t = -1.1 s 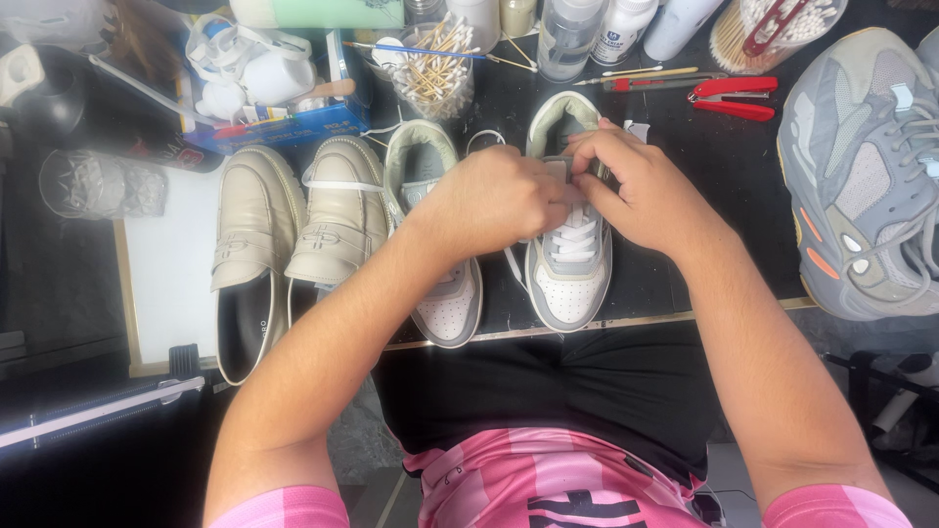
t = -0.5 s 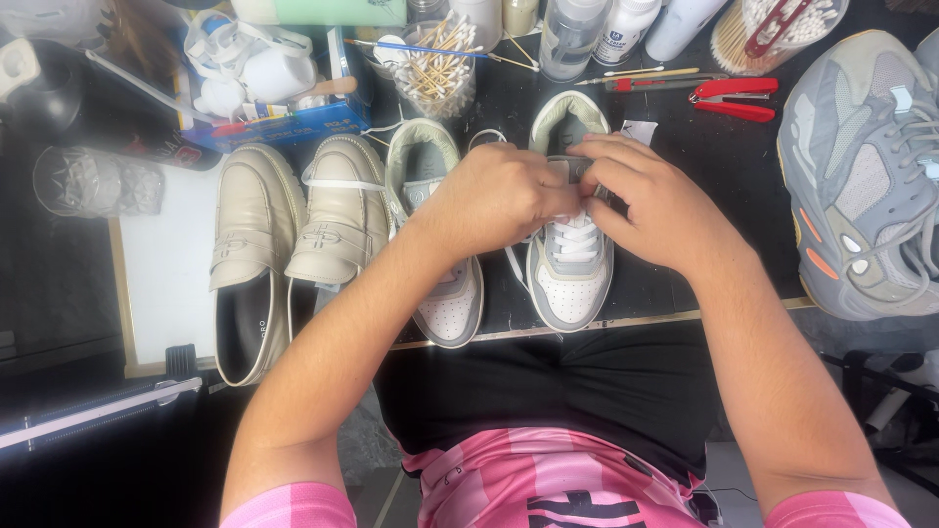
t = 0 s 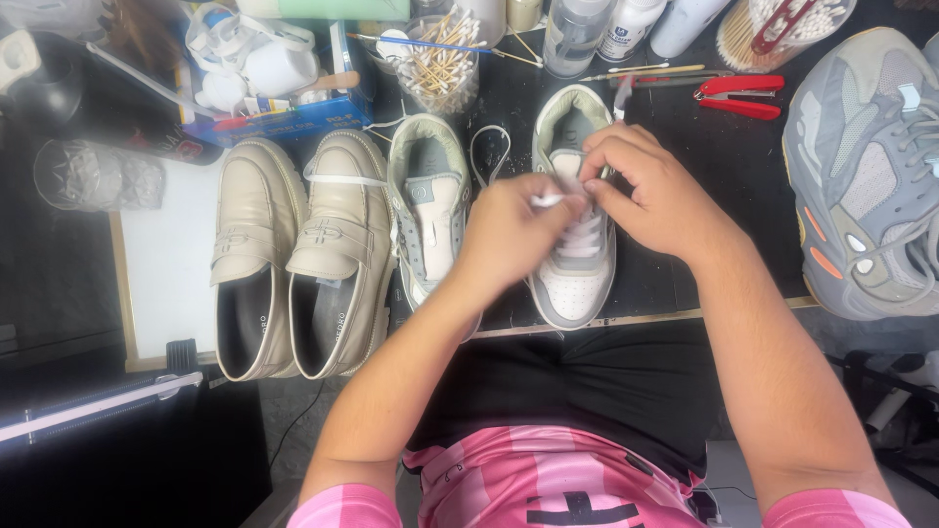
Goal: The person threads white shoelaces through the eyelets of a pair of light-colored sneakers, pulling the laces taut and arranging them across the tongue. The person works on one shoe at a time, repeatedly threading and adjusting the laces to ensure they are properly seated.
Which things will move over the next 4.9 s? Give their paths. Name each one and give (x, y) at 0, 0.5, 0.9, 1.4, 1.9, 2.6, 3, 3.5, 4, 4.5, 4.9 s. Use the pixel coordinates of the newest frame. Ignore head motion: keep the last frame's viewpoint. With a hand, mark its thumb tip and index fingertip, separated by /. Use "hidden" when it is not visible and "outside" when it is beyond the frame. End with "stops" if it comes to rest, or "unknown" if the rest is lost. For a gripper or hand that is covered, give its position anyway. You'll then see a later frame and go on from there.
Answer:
white and grey sneaker: (572, 213) (560, 207) (596, 213) stops
white shoelace: (565, 210) (552, 215) (536, 211) (553, 216) (558, 212) (573, 226) (575, 225) (576, 226) (574, 223) (610, 201) (622, 210)
left hand: (576, 202)/(568, 207) (550, 189)/(543, 201) (452, 170)/(455, 169) (499, 190)/(527, 164) (528, 197)/(530, 182) (567, 216)/(559, 205) (571, 218)/(562, 207) (577, 222)/(571, 205) (567, 216)/(571, 196) (567, 212)/(573, 196) (558, 206)/(571, 197)
right hand: (591, 191)/(591, 181) (578, 179)/(581, 160) (605, 191)/(609, 179) (582, 231)/(584, 220) (592, 247)/(600, 241) (606, 214)/(609, 205) (602, 211)/(600, 200) (609, 214)/(595, 208) (591, 217)/(587, 203) (771, 146)/(769, 151) unknown

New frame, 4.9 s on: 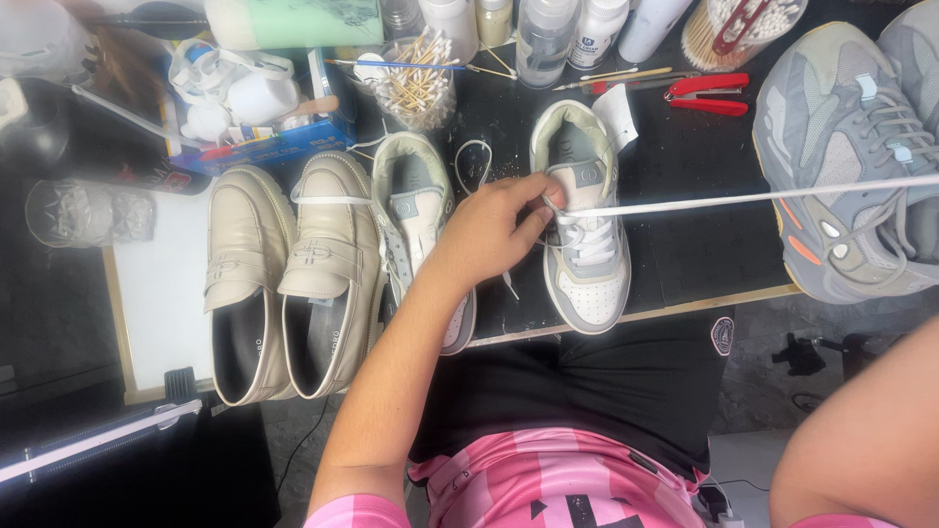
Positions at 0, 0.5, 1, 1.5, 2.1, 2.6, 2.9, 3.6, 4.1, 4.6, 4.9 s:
white and grey sneaker: (581, 216) (587, 211) (586, 217) (588, 216) (587, 218) (593, 210) (603, 214) (587, 208) stops
white shoelace: (609, 213) (601, 220) (598, 219) (596, 212) (601, 218) (600, 216) (610, 205) (595, 224) (574, 234) (582, 240) (594, 247)
left hand: (547, 212)/(559, 202) (569, 188)/(578, 156) (585, 186)/(600, 161) (591, 192)/(598, 161) (605, 205)/(605, 134) (608, 197)/(617, 149) (589, 187)/(595, 147) (511, 276)/(517, 270) (511, 218)/(508, 203) (565, 248)/(564, 238) (585, 259)/(588, 245)

